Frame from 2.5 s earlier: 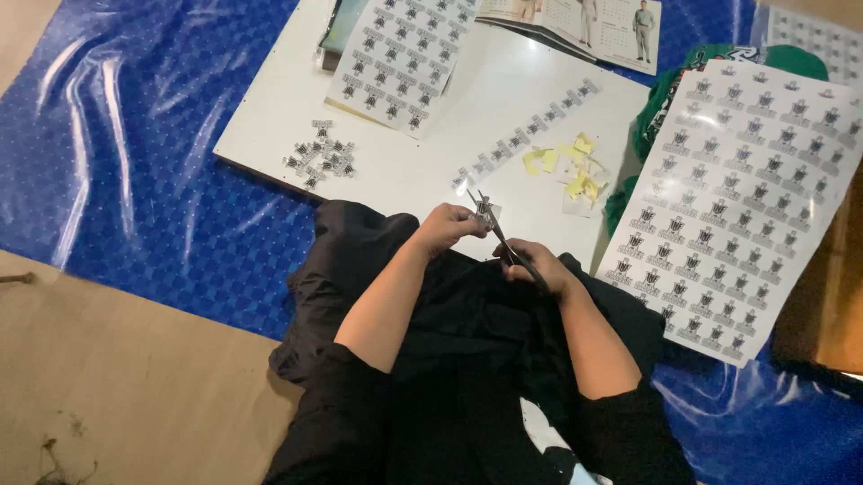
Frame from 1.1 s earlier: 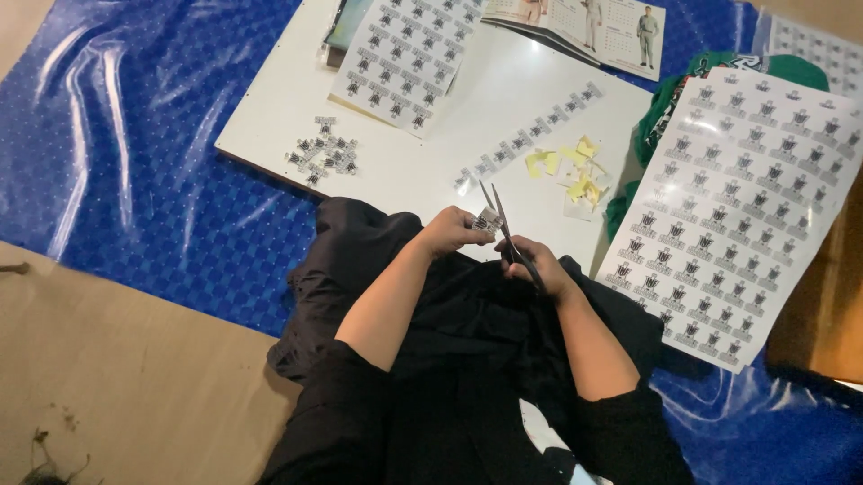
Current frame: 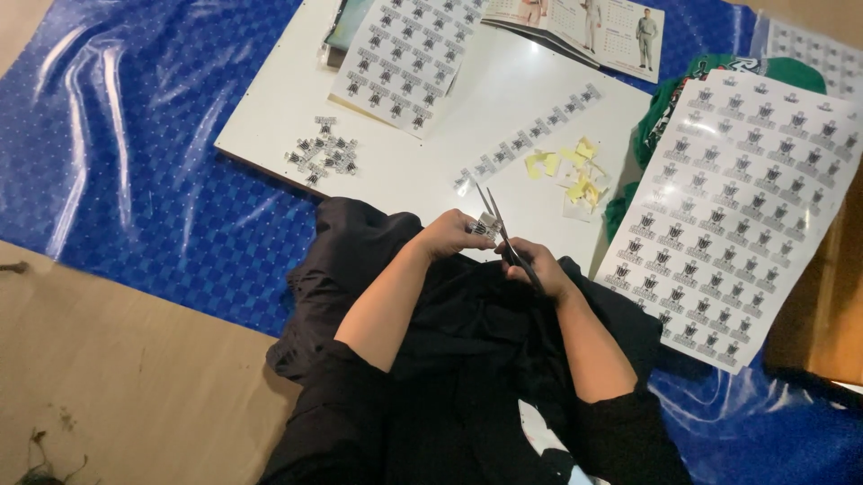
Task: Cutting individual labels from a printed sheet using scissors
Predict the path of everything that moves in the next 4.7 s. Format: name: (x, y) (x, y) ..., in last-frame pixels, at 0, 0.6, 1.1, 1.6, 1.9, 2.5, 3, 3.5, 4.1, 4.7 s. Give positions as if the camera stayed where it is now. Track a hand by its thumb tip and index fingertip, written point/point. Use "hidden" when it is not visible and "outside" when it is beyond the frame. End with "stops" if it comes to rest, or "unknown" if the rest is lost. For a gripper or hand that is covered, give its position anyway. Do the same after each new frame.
small printed label: (484, 226) (484, 228) (485, 226) (486, 224) (488, 221) (487, 218) stops
left hand: (489, 245)/(486, 243) (488, 248)/(484, 244) (484, 245)/(481, 242) (485, 242)/(478, 240) (485, 238)/(482, 238) (483, 232)/(480, 233) (481, 224)/(482, 226) (493, 222)/(488, 227) (491, 228)/(488, 230) (489, 231)/(487, 232)

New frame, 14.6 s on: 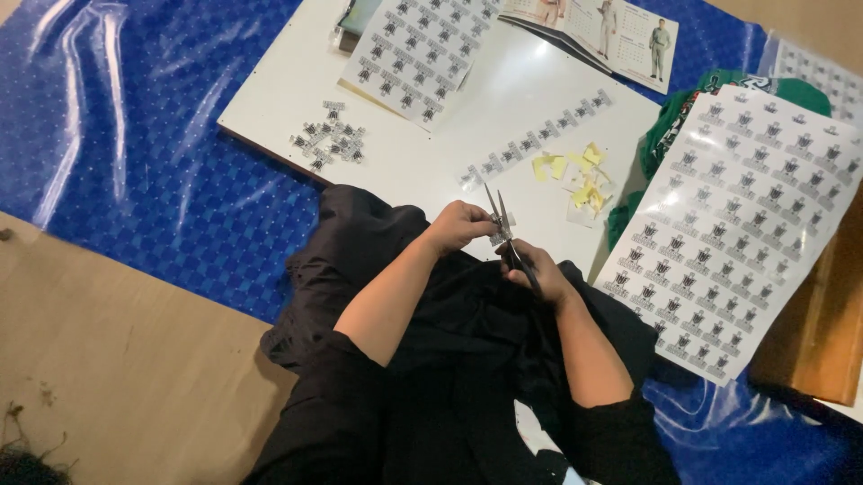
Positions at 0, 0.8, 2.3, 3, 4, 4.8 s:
black-handled scissors: (508, 238) (511, 237) (509, 237) (509, 238) (509, 237) (529, 221)
left hand: (495, 231)/(493, 232) (501, 232)/(500, 234) (498, 228)/(497, 230) (497, 230)/(496, 230) (498, 230)/(498, 232) (488, 220)/(480, 219)
right hand: (506, 276)/(498, 256) (505, 275)/(500, 259) (503, 276)/(499, 254) (502, 273)/(499, 252) (500, 272)/(499, 253) (506, 246)/(518, 223)

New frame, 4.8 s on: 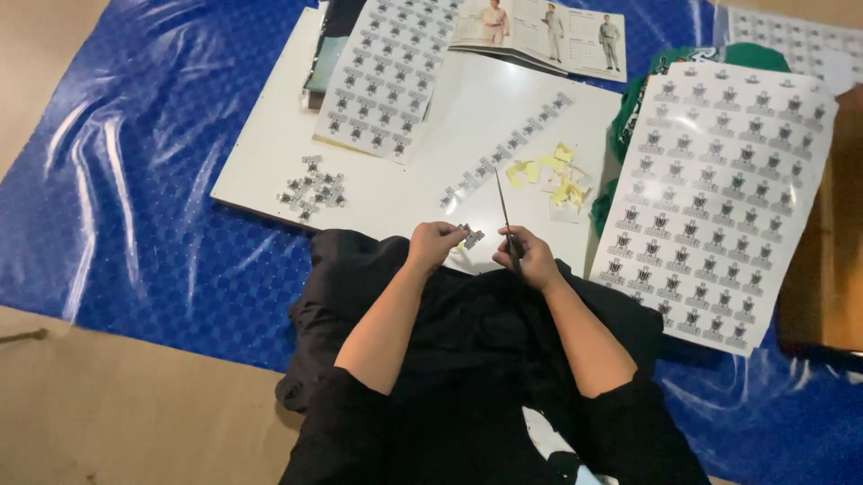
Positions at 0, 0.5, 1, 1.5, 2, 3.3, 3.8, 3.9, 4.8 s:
black-handled scissors: (508, 229) (512, 224) (509, 229) (517, 222) (495, 234) (494, 256) (498, 264) stops
small printed label: (471, 236) (485, 255) (484, 253) (492, 244) (478, 240) (335, 195) stops
long strip of printed labels: (507, 150) (507, 150) (507, 150) (507, 150) (507, 150) (507, 150) (507, 150) (507, 150) (482, 157)
yellow backing paper scrap: hidden hidden hidden hidden (480, 265) (456, 254) stops
left hand: (467, 236)/(462, 236) (485, 251)/(485, 257) (477, 233)/(481, 249) (485, 256)/(483, 257) (471, 246)/(464, 248) (412, 219)/(413, 210) (436, 223)/(436, 205) (430, 217)/(424, 209) (424, 222)/(408, 207)
right hand: (492, 257)/(498, 232) (487, 258)/(495, 239) (486, 259)/(494, 239) (492, 253)/(501, 235) (492, 267)/(502, 246) (520, 277)/(511, 258) (510, 284)/(511, 267) stops

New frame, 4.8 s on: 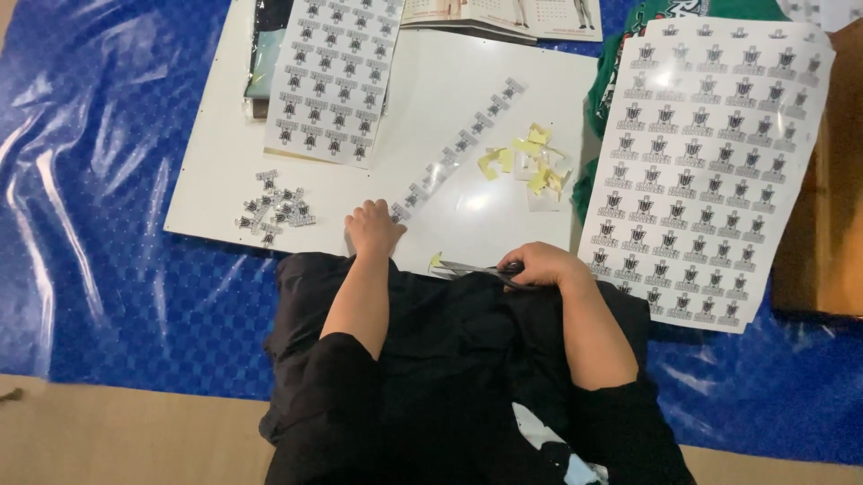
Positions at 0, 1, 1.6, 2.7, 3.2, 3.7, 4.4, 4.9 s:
black-handled scissors: (485, 271) (524, 204) (453, 217) (461, 242) (436, 236) stops
long strip of printed labels: (456, 150) (448, 143) (416, 134) (446, 159) (476, 162) stops
yellow backing paper scrap: (437, 263) (508, 157) hidden hidden hidden hidden hidden hidden
left hand: (401, 229)/(382, 215) (373, 206)/(367, 197) (361, 207)/(349, 201) (375, 210)/(365, 202) (406, 210)/(399, 194) (412, 210)/(408, 192) stops
right hand: (502, 290)/(498, 271) (523, 224)/(524, 208) (447, 220)/(448, 227) (458, 259)/(454, 250) (435, 257)/(434, 253) (439, 251)/(436, 246) (437, 252)/(436, 247) (434, 257)/(438, 250)

